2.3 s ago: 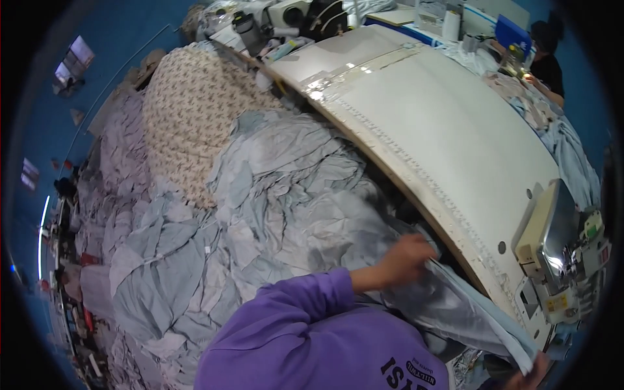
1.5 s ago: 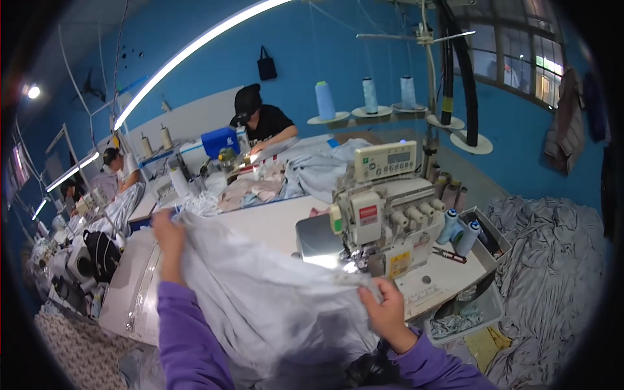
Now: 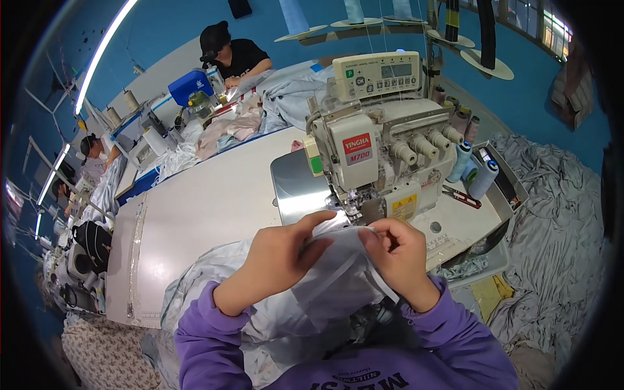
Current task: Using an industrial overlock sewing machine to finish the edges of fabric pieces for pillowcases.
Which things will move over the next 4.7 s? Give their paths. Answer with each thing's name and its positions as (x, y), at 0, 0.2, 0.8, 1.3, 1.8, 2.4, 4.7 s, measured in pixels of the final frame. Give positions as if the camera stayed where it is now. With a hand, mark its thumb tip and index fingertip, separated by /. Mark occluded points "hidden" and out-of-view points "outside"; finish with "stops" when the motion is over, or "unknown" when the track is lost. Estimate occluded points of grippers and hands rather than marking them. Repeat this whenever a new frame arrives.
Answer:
pale blue-grey fabric piece with ties: (283, 307) (284, 308) (285, 304) (293, 315) (292, 311) (299, 279) (259, 205)
left hand: (321, 247)/(325, 224) (325, 242)/(338, 229) (330, 236)/(333, 226) (336, 261)/(351, 252) (325, 265)/(342, 253) (294, 206)/(305, 193) (110, 82)/(111, 72)
right hand: (365, 234)/(370, 232) (364, 219)/(371, 226) (375, 242)/(382, 218) (378, 274)/(388, 248) (363, 261)/(365, 264) (360, 254)/(361, 259) (361, 255)/(365, 262)

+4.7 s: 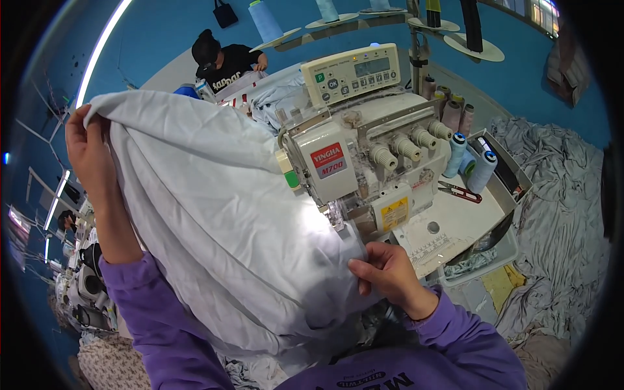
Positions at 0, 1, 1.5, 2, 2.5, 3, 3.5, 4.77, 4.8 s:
pale blue-grey fabric piece with ties: (239, 224) (255, 266) (277, 272) (258, 245) (274, 265) (260, 266) (269, 273) stops
left hand: (92, 117)/(92, 107) (127, 196)/(129, 198) (225, 287)/(218, 276) (133, 171)/(120, 157) (259, 310)/(260, 299) (129, 198)/(130, 196) (220, 280)/(220, 272) (267, 293)/(261, 275) (263, 290)/(260, 277)

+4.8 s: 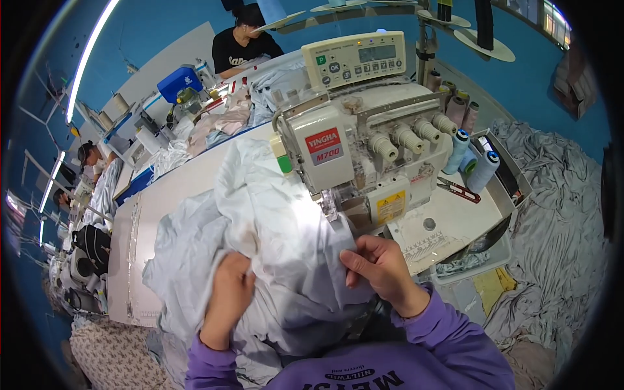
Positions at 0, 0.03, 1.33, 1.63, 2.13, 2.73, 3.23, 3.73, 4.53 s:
pale blue-grey fabric piece with ties: (263, 258) (262, 259) (243, 217) (242, 225) (254, 245) (252, 242) (237, 214) (239, 229) (232, 221)
left hand: (257, 279)/(252, 260) (254, 276)/(251, 262) (122, 66)/(119, 64) (146, 103)/(130, 97) (217, 239)/(217, 236) (158, 164)/(160, 164) (133, 96)/(132, 97) (196, 177)/(184, 168) (321, 264)/(335, 252)
right hand: (343, 254)/(348, 263) (343, 255)/(349, 264) (345, 255)/(353, 262) (339, 260)/(345, 264) (344, 256)/(350, 265) (346, 258)/(354, 263) (346, 257)/(359, 263) (348, 250)/(350, 258) (353, 246)/(356, 252)

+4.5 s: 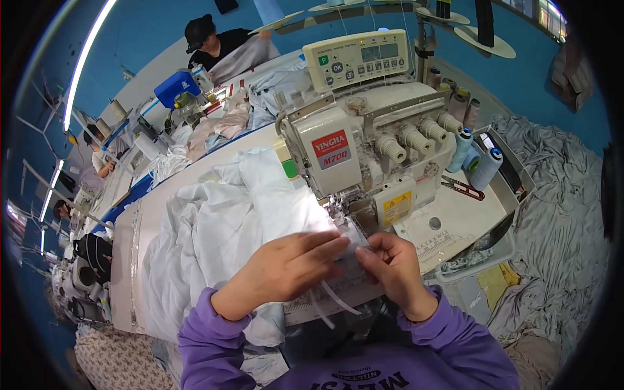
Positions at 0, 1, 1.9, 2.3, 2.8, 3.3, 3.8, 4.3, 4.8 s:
pale blue-grey fabric piece with ties: (234, 229) (207, 238) (252, 288) (250, 295) (266, 294) (273, 296) (272, 297) (280, 289) (285, 282)
left hand: (328, 269)/(342, 257) (298, 214)/(302, 200) (295, 228)/(296, 213) (294, 245)/(297, 232) (318, 264)/(332, 244) (318, 257)/(330, 238) (318, 260)/(331, 241) (291, 231)/(292, 206) (266, 324)/(263, 322)
right hand: (359, 249)/(362, 255) (287, 337)/(292, 328) (398, 310)/(407, 294) (346, 349)/(348, 334) (354, 287)/(363, 257) (350, 251)/(355, 220) (357, 268)/(356, 259) (349, 258)/(351, 267) (351, 256)/(356, 265)

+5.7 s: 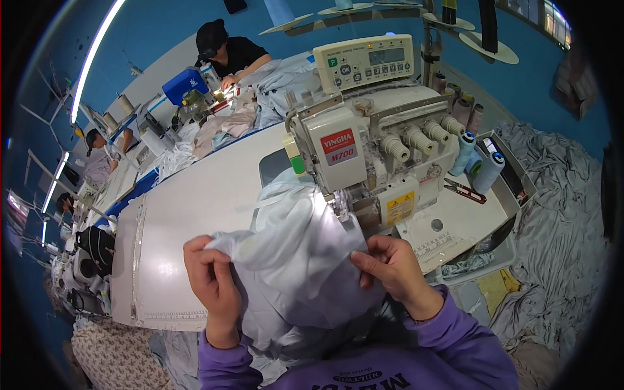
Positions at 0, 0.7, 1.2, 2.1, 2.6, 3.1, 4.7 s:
pale blue-grey fabric piece with ties: (302, 268) (285, 248) (286, 238) (297, 258) (299, 272) (278, 270) (269, 292)
left hand: (220, 254)/(225, 259) (195, 154)/(199, 155) (195, 93)/(200, 92) (273, 157)/(269, 157) (253, 181)/(248, 165) (276, 375)/(273, 368) (191, 378)/(191, 376)
right hand: (354, 257)/(359, 262) (356, 257)/(365, 262) (357, 257)/(360, 261) (359, 255)/(363, 261) (349, 308)/(353, 300) (306, 334)/(307, 329) unknown

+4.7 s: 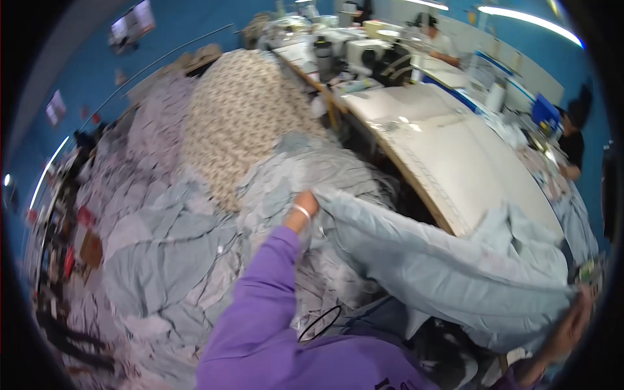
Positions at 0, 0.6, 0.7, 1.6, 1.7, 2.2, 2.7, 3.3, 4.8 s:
pale blue-grey fabric piece with ties: (458, 268) (506, 301) (496, 305) (488, 272) (521, 283) (516, 278) (525, 268) (544, 247) (541, 272)
left hand: (326, 198)/(326, 197) outside (423, 359)/(436, 354) (459, 163)/(472, 166) (485, 154)/(497, 163) (501, 153)/(511, 164) (521, 115)/(527, 125) (555, 58)/(555, 64) (529, 248)/(540, 233)

